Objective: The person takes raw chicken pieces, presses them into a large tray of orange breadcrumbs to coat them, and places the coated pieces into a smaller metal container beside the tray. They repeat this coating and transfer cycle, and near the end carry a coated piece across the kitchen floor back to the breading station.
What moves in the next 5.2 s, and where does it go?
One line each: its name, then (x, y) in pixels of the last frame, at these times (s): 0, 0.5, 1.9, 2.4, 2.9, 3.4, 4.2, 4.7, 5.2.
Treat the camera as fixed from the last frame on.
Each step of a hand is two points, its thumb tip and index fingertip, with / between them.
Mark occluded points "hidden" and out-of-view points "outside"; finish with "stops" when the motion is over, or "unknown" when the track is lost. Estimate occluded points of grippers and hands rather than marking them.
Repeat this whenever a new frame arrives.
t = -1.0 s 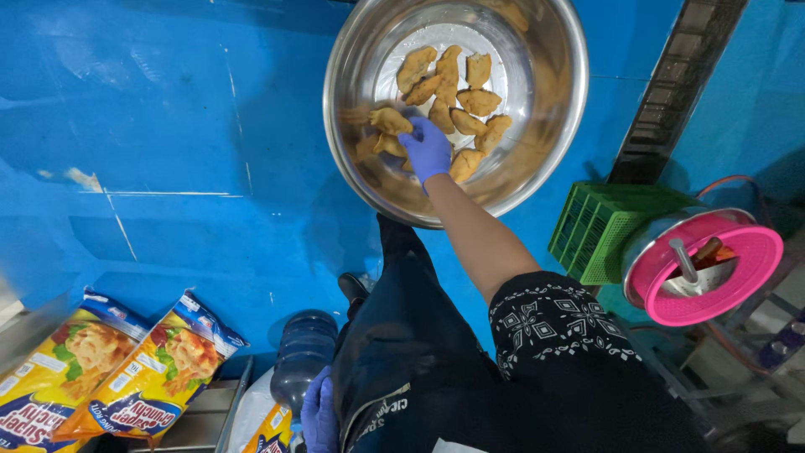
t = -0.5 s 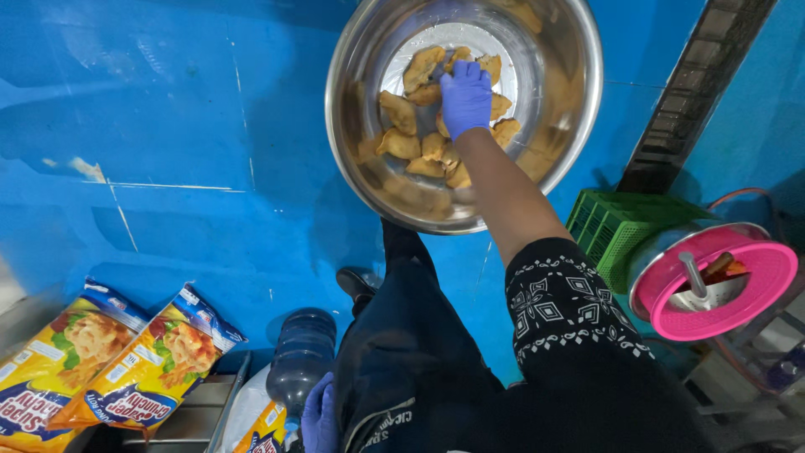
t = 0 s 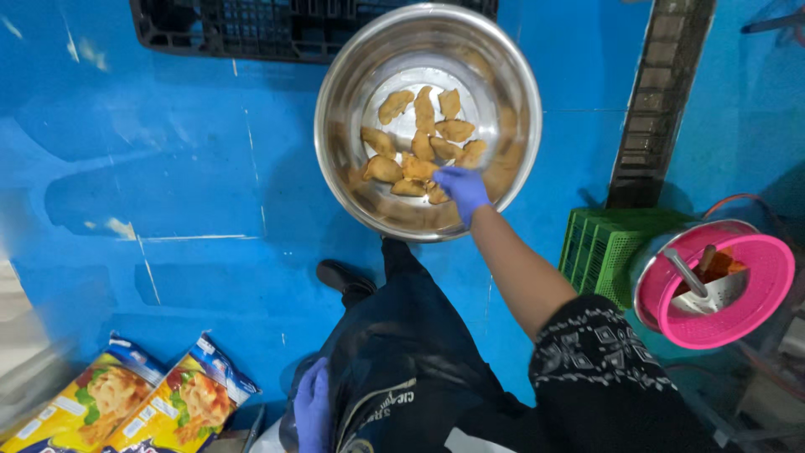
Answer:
golden fried chicken piece: (440, 191) outside hidden outside outside outside outside outside outside
left hand: (322, 362)/(323, 351) (285, 331)/(284, 321) (223, 319)/(219, 311) (232, 293)/(229, 284) (223, 277)/(222, 274) (325, 345)/(338, 334) outside outside outside
right hand: (426, 165)/(428, 160) (494, 423)/(488, 413) outside outside outside outside outside outside outside

